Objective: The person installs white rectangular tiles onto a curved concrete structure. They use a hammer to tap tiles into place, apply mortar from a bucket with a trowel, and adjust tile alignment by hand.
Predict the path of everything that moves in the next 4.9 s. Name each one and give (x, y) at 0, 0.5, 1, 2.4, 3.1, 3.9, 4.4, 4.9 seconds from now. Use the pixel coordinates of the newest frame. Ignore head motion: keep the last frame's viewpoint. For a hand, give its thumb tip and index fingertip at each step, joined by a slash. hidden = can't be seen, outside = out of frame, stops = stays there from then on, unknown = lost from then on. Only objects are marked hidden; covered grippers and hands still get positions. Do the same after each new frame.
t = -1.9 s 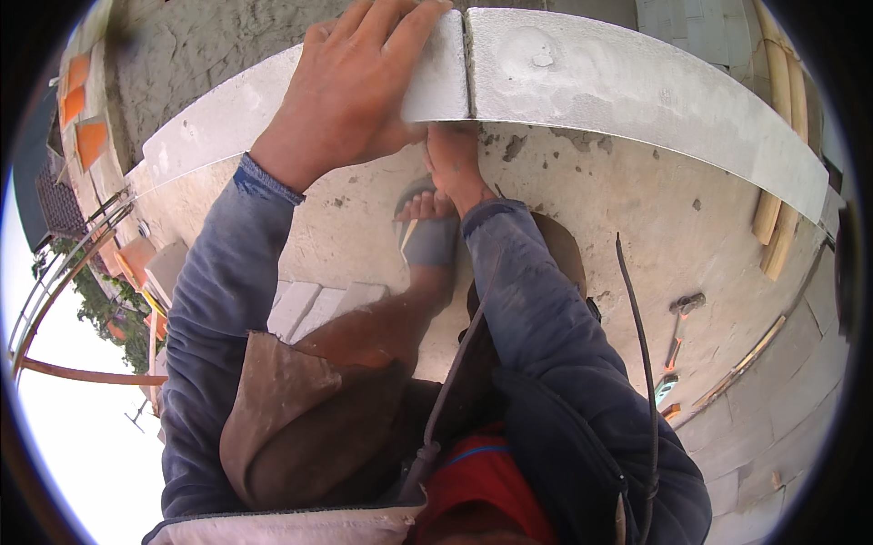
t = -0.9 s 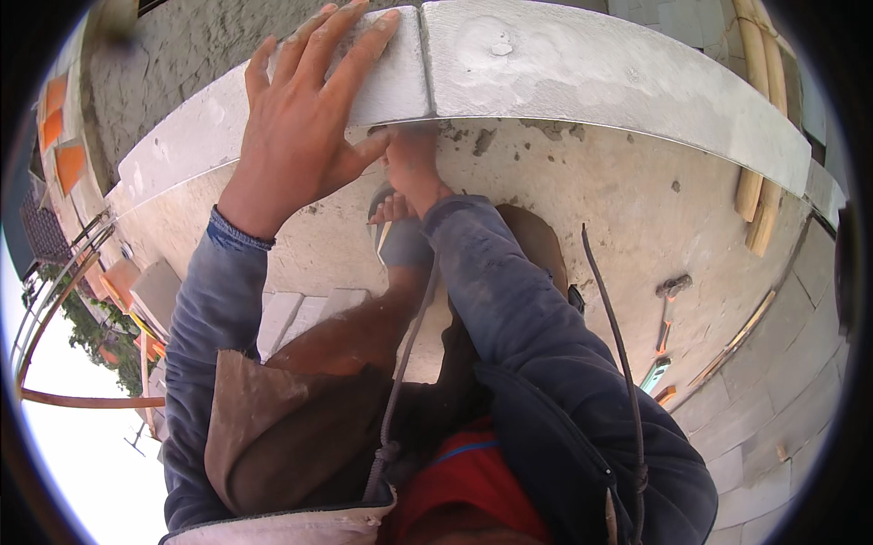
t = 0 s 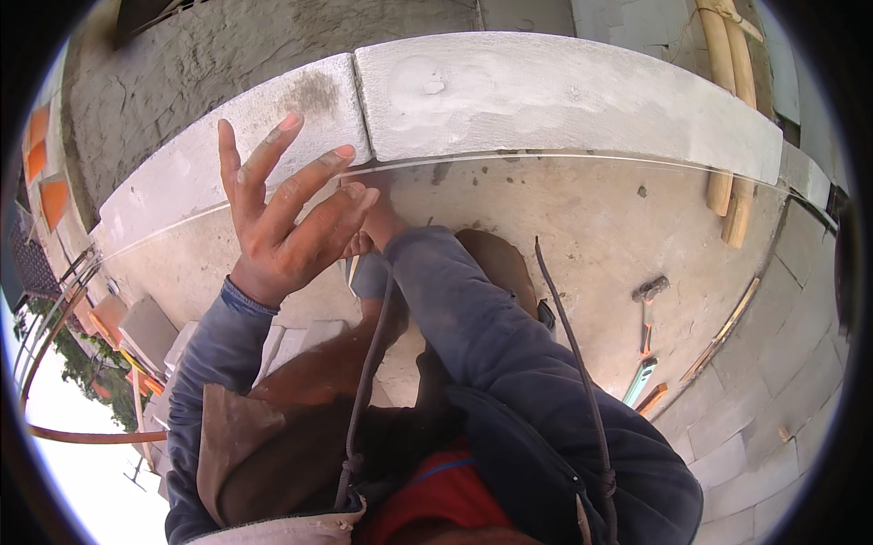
hammer with orange and grey handle: (648, 317) (648, 317) (648, 317) (647, 289) (552, 155) (464, 214) (439, 184) (480, 206)
left hand: (354, 195)/(351, 194) (286, 240)/(258, 230) (154, 210)/(154, 224) (489, 43)/(453, 41) (475, 11)/(433, 29) (481, 15)/(444, 26) (488, 18)/(452, 30) (474, 23)/(450, 21)
right hand: (342, 151)/(344, 145) (363, 147)/(365, 146) (371, 137)/(371, 138) (636, 303)/(642, 299) (576, 192)/(575, 147) (537, 218)/(528, 158) (522, 207)/(513, 152) (523, 210)/(517, 150)

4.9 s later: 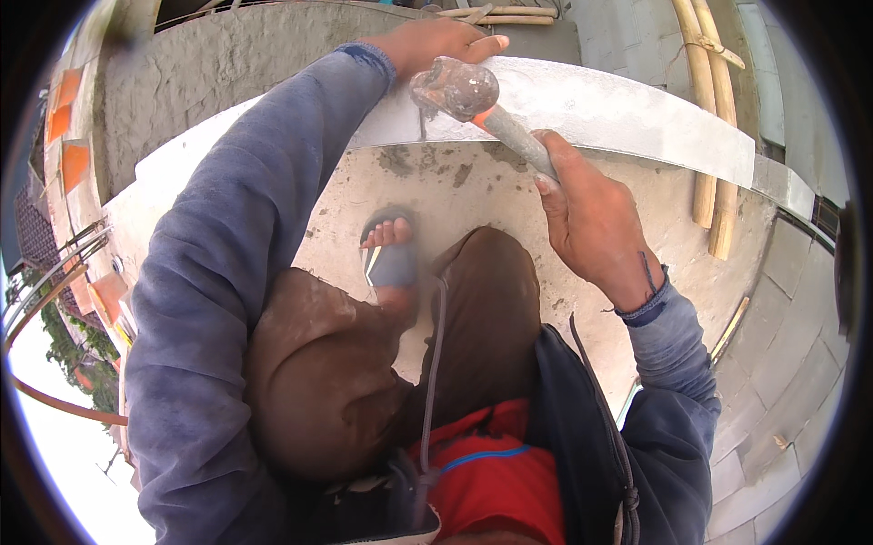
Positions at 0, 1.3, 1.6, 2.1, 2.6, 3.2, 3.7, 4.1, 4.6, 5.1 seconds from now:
hammer with orange and grey handle: (516, 139) (554, 186) (573, 252) (573, 93) (621, 125) (604, 128) (558, 235) (558, 238) (551, 230) (330, 196)
left hand: (502, 55)/(481, 53) (504, 47)/(476, 49) (507, 50)/(476, 53) (496, 45)/(470, 56) (505, 45)/(473, 54) (499, 44)/(468, 62) (428, 45)/(417, 25) (211, 201)/(190, 211) (170, 197)/(172, 203) (180, 178)/(166, 189)
right hand: (534, 183)/(531, 138) (550, 219)/(555, 188) (566, 282)/(574, 272) (581, 183)/(594, 162) (593, 181)/(611, 176) (595, 190)/(610, 189) (568, 272)/(575, 268) (573, 265)/(578, 260) (570, 253)/(573, 251) (481, 236)/(458, 191)

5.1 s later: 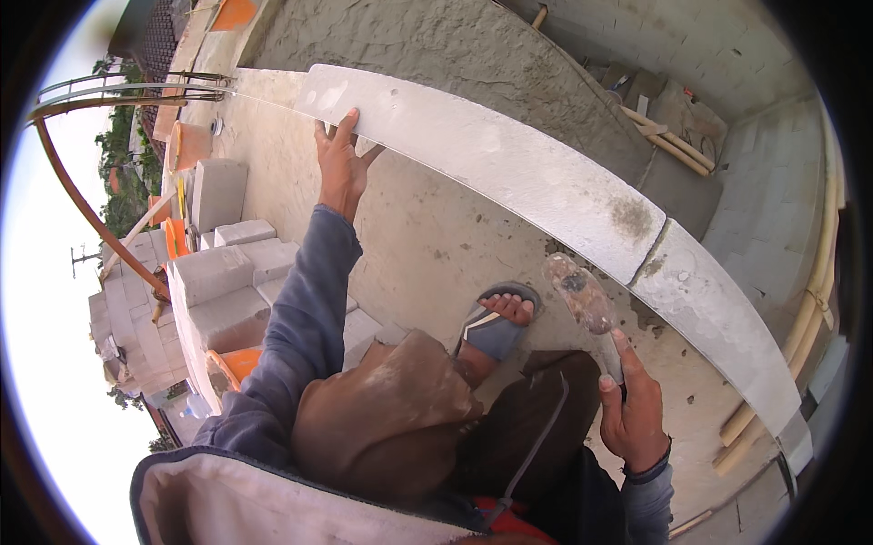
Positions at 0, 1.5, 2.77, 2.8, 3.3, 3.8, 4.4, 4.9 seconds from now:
hammer with orange and grey handle: (608, 347) (581, 352) (624, 410) (625, 409) (626, 402) (627, 407) (626, 426) (626, 426)
left hand: (356, 113)/(327, 108) (384, 140)/(340, 143) (488, 216)/(506, 189) (480, 217)/(494, 188) (444, 360)/(450, 342) (346, 448)/(405, 411) (382, 522)/(405, 515) (359, 521)/(372, 496)
right hand: (606, 382)/(614, 336) (590, 386)/(603, 375) (619, 420)/(639, 416) (620, 419)/(641, 415) (625, 411)/(648, 414) (622, 410)/(644, 415) (615, 421)/(647, 408) (474, 509)/(462, 504)

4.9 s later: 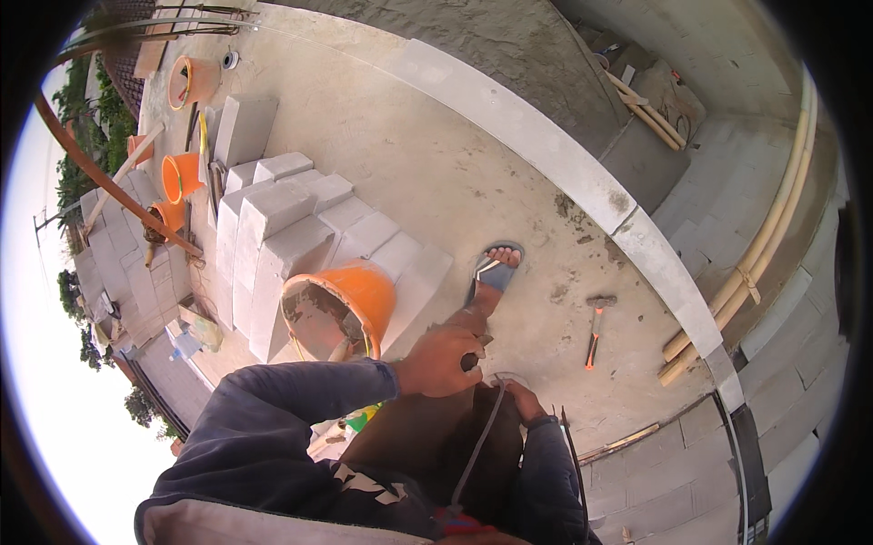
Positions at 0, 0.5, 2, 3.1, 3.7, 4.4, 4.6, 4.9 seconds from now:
orange bucket with green handle grip: (337, 315) (337, 315) (342, 315) (370, 378) (669, 344) (646, 233) (543, 135) (483, 66)
pale mortar bucket with yellow handle: hidden hidden (505, 415) (478, 435) (378, 458) (132, 341) (105, 272) (105, 186)
trowel with wooden handle: (337, 352) (337, 352) (339, 350) (345, 425) (612, 336) hidden hidden hidden
left hand: (478, 373)/(480, 356) (474, 391)/(475, 374) (513, 438)/(506, 445) (470, 465)/(477, 460) (376, 466)/(383, 461) (115, 367)/(126, 368) (87, 290)/(97, 291) (90, 198)/(98, 200)
right hand: (505, 381)/(493, 381) (548, 405)/(538, 412) (379, 384)/(377, 373) (361, 423)/(400, 424) (705, 362)/(706, 350) (669, 298)/(684, 284) (617, 175)/(639, 183) (554, 96)/(580, 144)

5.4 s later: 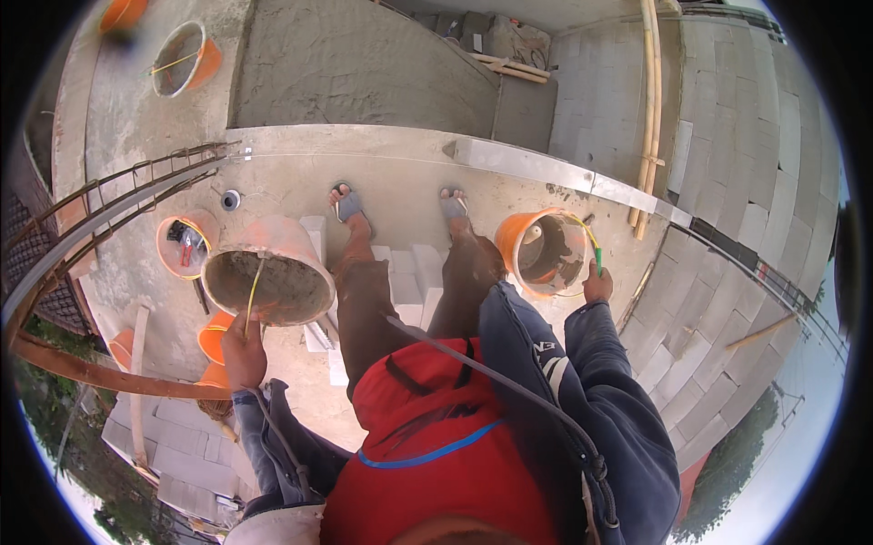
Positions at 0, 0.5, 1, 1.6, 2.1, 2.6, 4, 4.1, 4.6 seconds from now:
orange bucket with green handle grip: (544, 251) (545, 247) (540, 227) stops
pale mortar bucket with yellow handle: (269, 274) (364, 203) (422, 206) (409, 199) (400, 203) (390, 200) (404, 206) stops
trowel with wooden handle: (532, 237) (535, 223) (548, 213) (561, 218) (546, 221) (550, 233) (413, 185) (411, 208) (414, 222)
left hand: (256, 312)/(260, 308) (322, 238)/(321, 236) (395, 222)/(397, 223) (371, 213)/(373, 212) (354, 211)/(354, 197) (353, 187)/(341, 183) (382, 178)/(371, 186) stops
right hand: (598, 260)/(596, 276) (572, 262)/(564, 273) (563, 253)/(555, 261) (556, 212)/(569, 215) (535, 237)/(543, 234) (559, 253)/(559, 254) (427, 214)/(431, 205) (430, 229)/(432, 221) (433, 235)/(434, 226)

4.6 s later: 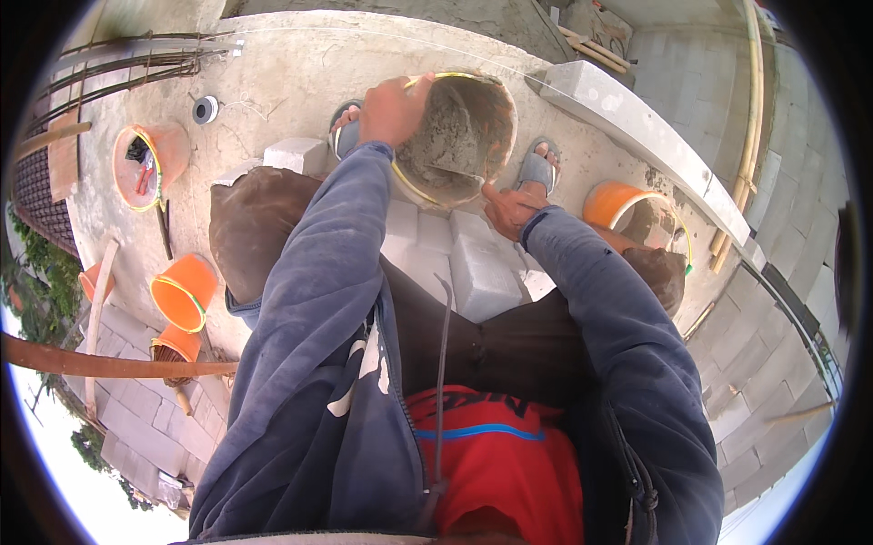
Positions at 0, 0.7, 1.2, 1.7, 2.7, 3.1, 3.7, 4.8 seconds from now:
pale mortar bucket with yellow handle: (452, 138) (453, 140) (452, 134) (404, 127) (390, 131) (382, 131) (381, 132) (389, 130)
trowel with wooden handle: (461, 173) (494, 130) (430, 167) (515, 109) (487, 74) (513, 88) (469, 93) (510, 70)
left hand: (434, 76)/(410, 89) (443, 78)/(416, 87) (424, 72)/(402, 87) (333, 74)/(325, 91) (316, 79)/(316, 100) stops
right hand: (487, 200)/(491, 186) (522, 167)/(527, 157) (459, 175)/(458, 176) (553, 127)/(546, 141) (496, 98)/(497, 99) (513, 111)/(502, 115) (478, 110)/(474, 119) (515, 89)/(501, 101)

